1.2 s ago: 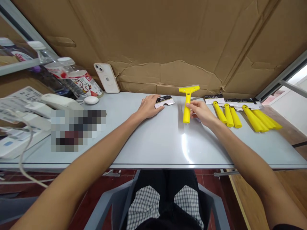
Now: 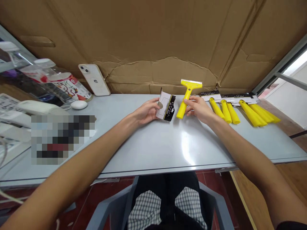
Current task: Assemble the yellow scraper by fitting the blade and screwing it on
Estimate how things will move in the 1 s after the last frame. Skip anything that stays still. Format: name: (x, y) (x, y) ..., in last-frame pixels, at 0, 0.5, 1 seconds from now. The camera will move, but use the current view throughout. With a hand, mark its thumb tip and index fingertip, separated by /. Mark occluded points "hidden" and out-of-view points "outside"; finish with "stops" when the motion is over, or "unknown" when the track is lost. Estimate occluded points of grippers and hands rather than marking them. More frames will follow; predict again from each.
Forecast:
yellow scraper: (187, 97) (194, 95) (195, 94)
black and white card sleeve: (166, 106) (161, 101) (161, 102)
right hand: (182, 100)/(185, 101) (186, 97)/(191, 96) (186, 95)/(191, 95)

